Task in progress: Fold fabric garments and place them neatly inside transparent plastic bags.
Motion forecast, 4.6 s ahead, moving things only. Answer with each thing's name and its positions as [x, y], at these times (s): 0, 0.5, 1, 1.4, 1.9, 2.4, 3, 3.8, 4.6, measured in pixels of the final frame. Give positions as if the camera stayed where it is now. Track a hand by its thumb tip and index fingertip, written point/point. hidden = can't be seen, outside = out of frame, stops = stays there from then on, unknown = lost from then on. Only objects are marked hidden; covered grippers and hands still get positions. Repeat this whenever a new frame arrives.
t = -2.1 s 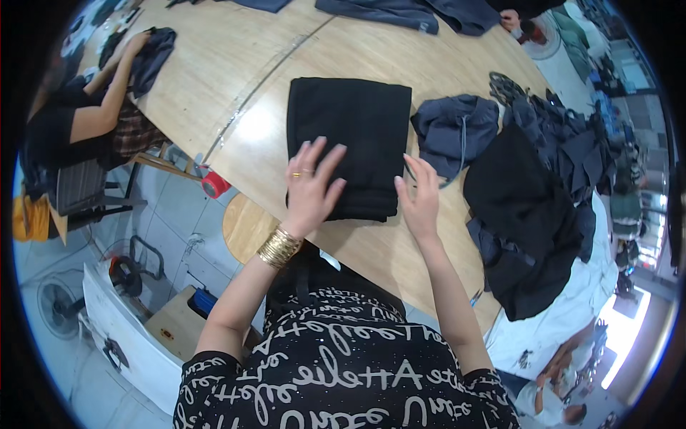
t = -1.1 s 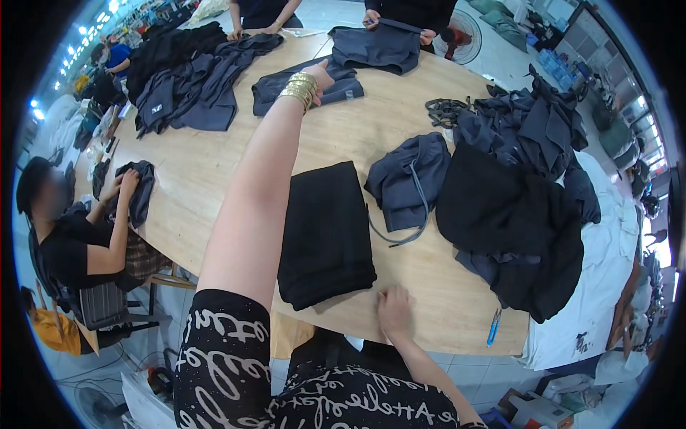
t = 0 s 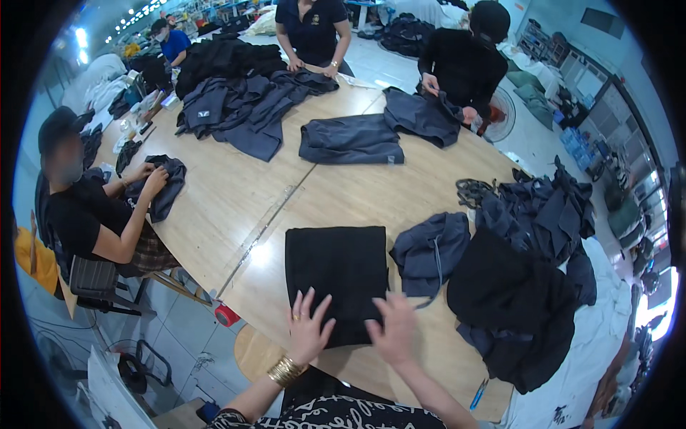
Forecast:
folded black garment: [337, 281] [337, 281] [337, 281] [337, 281] [337, 281] [337, 281] [337, 281] [337, 281] [359, 311]
round wooden stool: [260, 354] [260, 354] [260, 354] [282, 360] [274, 351] [263, 343] [250, 343] stops
left hand: [332, 321]/[329, 298] [319, 316]/[300, 295] [281, 335]/[262, 323] [265, 380]/[262, 389] [245, 364]/[250, 363] [247, 350]/[230, 344] [361, 339]/[372, 311] [373, 375]/[383, 352] [344, 358]/[320, 346]
right hand: [370, 326]/[379, 303] [355, 314]/[361, 292] [386, 287]/[397, 284] [389, 297]/[390, 294] [390, 312]/[385, 311] [409, 332]/[413, 318] [444, 269]/[443, 263] [381, 301]/[387, 280] [385, 346]/[400, 333]

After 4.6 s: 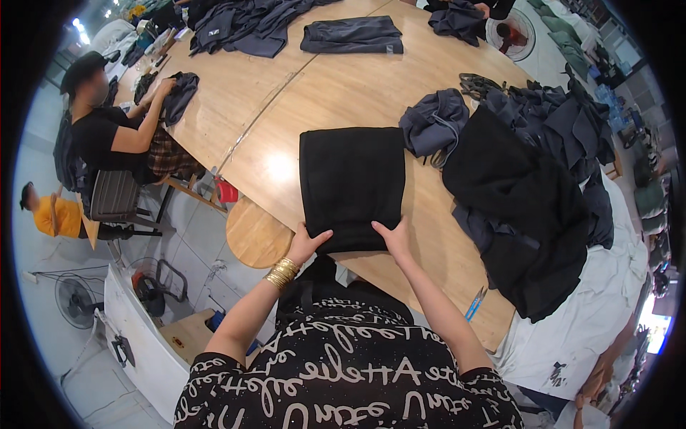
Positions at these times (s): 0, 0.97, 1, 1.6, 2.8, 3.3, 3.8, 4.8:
folded black garment: [353, 188] [348, 174] [348, 174] [366, 195] stops
left hand: [331, 232]/[311, 223] [303, 203]/[296, 190] [297, 196]/[289, 182] [375, 141]/[386, 129] [285, 111]/[274, 102] [282, 111]/[271, 103] [280, 105]/[270, 101] [350, 174]/[363, 158]
right hand: [373, 221]/[392, 214] [381, 200]/[403, 187] [383, 200]/[407, 185] [311, 209]/[310, 185] [364, 241]/[364, 216] [363, 240]/[362, 216] [356, 235]/[358, 208] [362, 220]/[373, 199]

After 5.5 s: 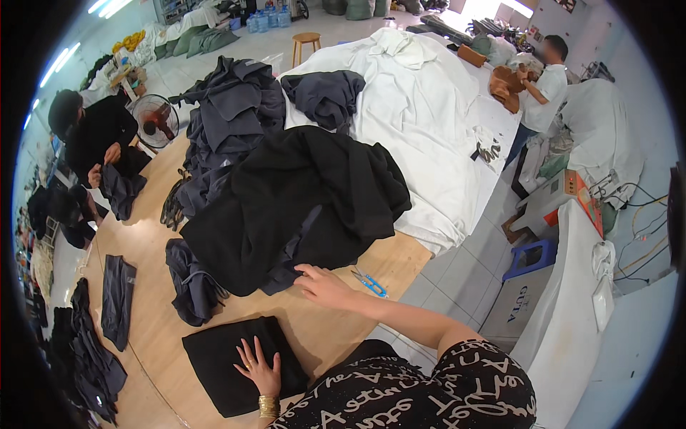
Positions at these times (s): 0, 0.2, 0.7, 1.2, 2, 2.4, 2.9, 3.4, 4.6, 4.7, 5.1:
transparent plastic bag: hidden hidden hidden [83, 307] [120, 346] [166, 386] [151, 423] [159, 393] [111, 373] [129, 362] [158, 369]
left hand: [276, 356]/[255, 339] [269, 359]/[252, 344] [267, 376]/[252, 365] [202, 393]/[188, 388] [193, 399]/[186, 400] [163, 399]/[168, 392] [141, 407]/[140, 409] [161, 418]/[161, 420] [128, 401]/[113, 386] [167, 393]/[157, 374] [201, 371]/[194, 362]
right hand: [305, 292]/[299, 284] [306, 284]/[300, 275] [297, 301]/[290, 294] [235, 322]/[226, 315] [148, 353]/[145, 354] [202, 364]/[203, 377] [129, 388]/[124, 387] [118, 328]/[120, 321] [114, 319]/[111, 313] [153, 320]/[147, 311] [211, 359]/[208, 340]

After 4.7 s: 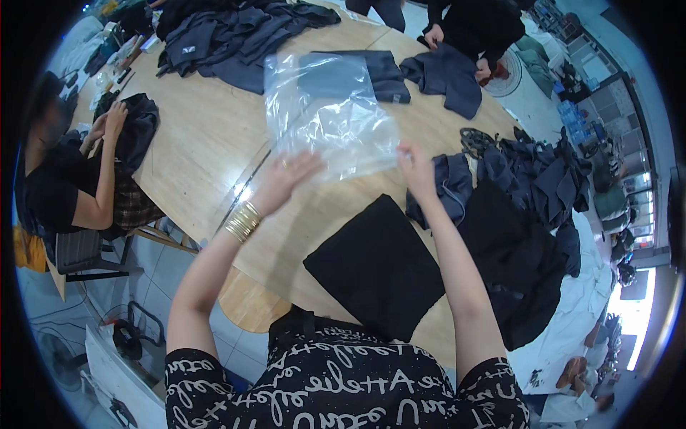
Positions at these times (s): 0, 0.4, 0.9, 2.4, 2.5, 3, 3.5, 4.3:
folded black garment: [376, 266] [365, 276] [356, 277] [352, 227] [344, 230] [336, 248] [324, 260] [329, 245]
transparent plastic bag: [329, 120] [316, 157] [317, 176] [301, 160] [299, 159] [328, 169] [292, 182] [306, 176]
left hand: [288, 175]/[322, 163] [326, 209]/[334, 199] [294, 241]/[290, 219] [308, 225]/[288, 215] [294, 223]/[277, 211] [294, 218]/[286, 201] [286, 278]/[281, 281] [289, 233]/[280, 230]
right hand: [397, 155]/[403, 144] [364, 229]/[370, 213] [330, 249]/[328, 230] [375, 182]/[376, 171] [369, 191]/[368, 177] [389, 225]/[398, 217] [322, 279]/[313, 264] [363, 222]/[370, 209]

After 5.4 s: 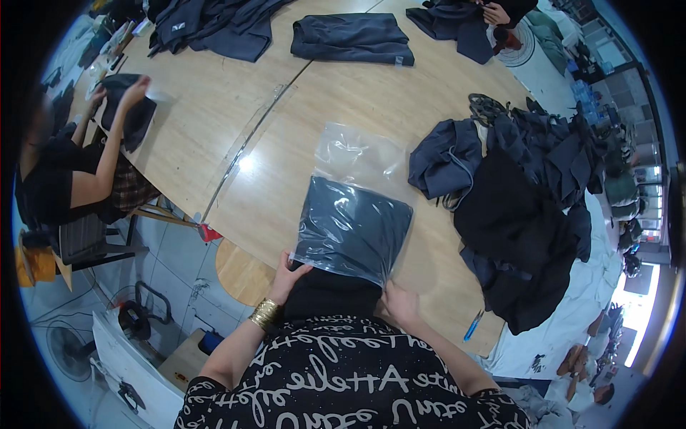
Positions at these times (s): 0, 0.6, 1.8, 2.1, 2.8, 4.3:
folded black garment: [347, 247] [347, 207] [360, 137] [387, 126] [350, 150] [342, 159]
transparent plastic bag: [355, 207] [352, 169] [359, 116] [387, 142] [352, 162] [337, 169]
left hand: [310, 264]/[299, 246] [319, 229]/[302, 214] [316, 147]/[312, 161] [287, 72]/[260, 87] [292, 229]/[310, 212] [338, 261]/[336, 260]
right hand: [381, 293]/[387, 288] [385, 230]/[398, 225] [414, 147]/[424, 162] [488, 96]/[504, 110] [408, 235]/[401, 221] [359, 240]/[360, 246]

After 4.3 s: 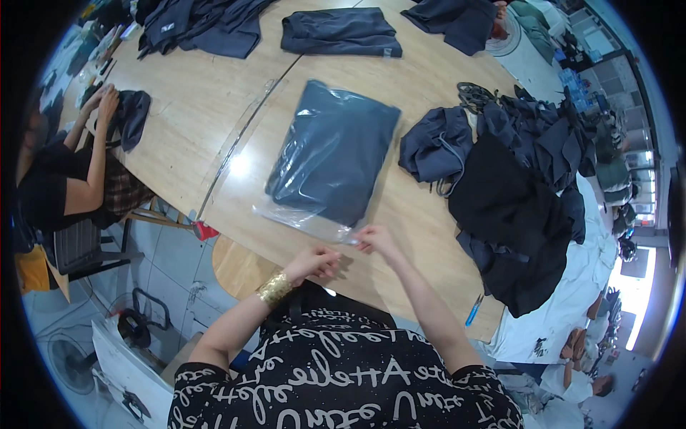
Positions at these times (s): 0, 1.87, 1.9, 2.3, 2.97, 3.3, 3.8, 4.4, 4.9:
folded black garment: [334, 153] [540, 313] stops
transparent plastic bag: [330, 163] [540, 313] stops
loose black garment: [511, 218] [511, 218] [511, 218] [523, 225] [385, 213] [349, 209] [346, 205] [346, 214] [377, 182]
left hand: [336, 253]/[334, 252] [477, 233]/[481, 215] [487, 233]/[494, 212] [524, 189]/[518, 181] [215, 172]/[216, 164] [313, 185]/[306, 171] [173, 188]/[180, 194] [306, 133]/[298, 112] [381, 39]/[378, 26]
right hand: [356, 232]/[357, 237] [539, 322]/[537, 320] [532, 317]/[531, 317] [557, 281]/[555, 281] [518, 231]/[519, 225] [440, 212]/[439, 199] [418, 225]/[433, 198] [439, 266]/[443, 248] [448, 275]/[450, 282]

